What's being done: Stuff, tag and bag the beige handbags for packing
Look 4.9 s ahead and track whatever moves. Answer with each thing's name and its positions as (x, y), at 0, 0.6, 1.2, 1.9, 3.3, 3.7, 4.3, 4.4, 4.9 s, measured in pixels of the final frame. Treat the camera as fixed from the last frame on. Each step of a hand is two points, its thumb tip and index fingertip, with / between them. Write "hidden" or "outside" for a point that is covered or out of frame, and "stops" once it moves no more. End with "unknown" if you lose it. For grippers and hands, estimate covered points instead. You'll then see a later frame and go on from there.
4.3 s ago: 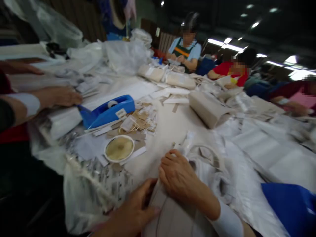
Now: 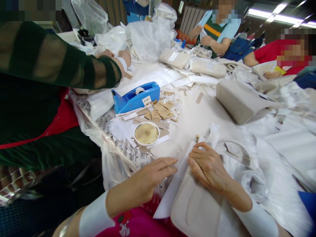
small beige handbag with wrapped straps: (207, 201) (208, 201) (213, 205) (220, 210) (245, 183) (269, 177) (245, 65) (240, 48) (215, 57)
white foam strip: (175, 181) (182, 169) (188, 164) (215, 159) hidden hidden hidden hidden hidden
left hand: (157, 181)/(184, 175) (171, 189)/(180, 185) (180, 181)/(183, 173) (199, 183)/(189, 155) unknown
right hand: (190, 159)/(193, 171) (200, 171)/(193, 176) (190, 173)/(196, 178) (231, 155)/(220, 149) (305, 183)/(266, 182) outside/(281, 168) (288, 51)/(259, 65) (275, 36)/(256, 48) (230, 48)/(228, 52)

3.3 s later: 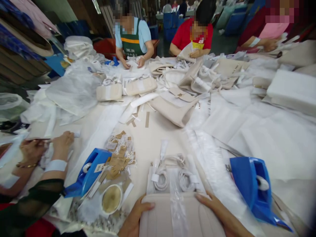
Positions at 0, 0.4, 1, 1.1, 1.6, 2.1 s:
small beige handbag with wrapped straps: (175, 211) (174, 214) (135, 135) (131, 113) (139, 81) (137, 76)
right hand: (200, 192)/(196, 188) (199, 192)/(192, 183) (151, 117)/(151, 115) (145, 96)/(146, 96) (145, 71)/(147, 72) (133, 93)/(132, 89)

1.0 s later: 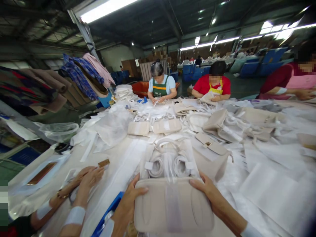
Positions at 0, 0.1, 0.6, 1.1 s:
small beige handbag with wrapped straps: (172, 197) (167, 166) (168, 122) (167, 120)
left hand: (148, 189)/(145, 173) (149, 160)/(147, 151) (160, 120)/(159, 120) (161, 125)/(158, 121)
right hand: (192, 181)/(187, 172) (183, 152)/(181, 148) (174, 115)/(175, 115) (164, 136)/(163, 132)

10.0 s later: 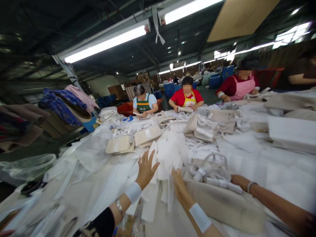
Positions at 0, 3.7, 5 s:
large beige handbag with clasp: (222, 197) hidden outside
pile of white foam strips: (169, 153) (172, 173) (172, 173)

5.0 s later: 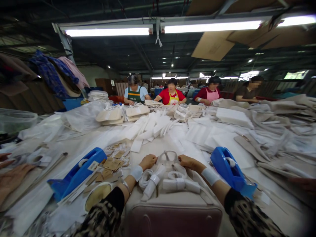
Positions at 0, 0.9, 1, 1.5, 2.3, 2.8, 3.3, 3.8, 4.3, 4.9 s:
large beige handbag with clasp: (173, 197) (169, 189) (169, 189) (170, 195) stops
paper hang tags on string: hidden hidden hidden hidden hidden (120, 160) (140, 132) (184, 138) (212, 176) (224, 176)
left hand: (159, 159)/(156, 163) (165, 152)/(167, 148) (167, 152)/(169, 151) (161, 155)/(156, 154) (130, 148)/(127, 147) (127, 148)/(125, 147) (143, 128)/(142, 130) (188, 137)/(185, 137) (204, 162)/(197, 154) (226, 155)/(222, 156)
right hand: (173, 164)/(175, 166) (176, 166)/(170, 161) (175, 165)/(169, 158) (173, 165)/(168, 158) (177, 155)/(175, 151) (179, 154)/(178, 151) (187, 143)/(184, 141) (187, 147)/(189, 149) (242, 140)/(232, 142) (240, 150)/(227, 146)

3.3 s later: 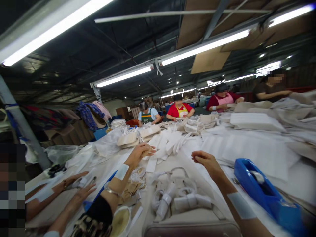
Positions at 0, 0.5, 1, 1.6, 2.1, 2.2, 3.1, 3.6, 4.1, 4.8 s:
paper hang tags on string: (150, 151) (182, 154) (208, 187) (218, 187) (227, 203) (227, 196) (214, 202) (224, 196) (203, 182) (197, 175)
left hand: (151, 148)/(151, 149) (183, 153)/(182, 152) (201, 174)/(197, 168) (218, 166)/(215, 167) (233, 177)/(223, 168) (229, 171)/(219, 163) (220, 157)/(216, 152) (212, 152)/(208, 149) (197, 145)/(195, 144) (181, 148)/(178, 145)
right hand: (195, 157)/(193, 155) (188, 161)/(191, 163) (220, 151)/(216, 153) (222, 160)/(216, 157) (213, 185)/(204, 157) (209, 177)/(205, 171) (210, 191)/(204, 191) (210, 177)/(208, 180) (198, 170)/(194, 174) (188, 156)/(189, 160)

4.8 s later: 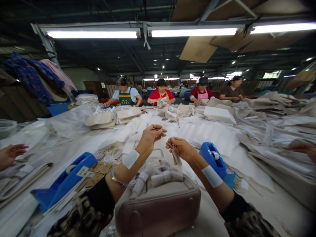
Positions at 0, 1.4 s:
paper hang tags on string: (176, 156) (165, 154)
right hand: (170, 139)/(170, 143) (161, 148)/(162, 150)

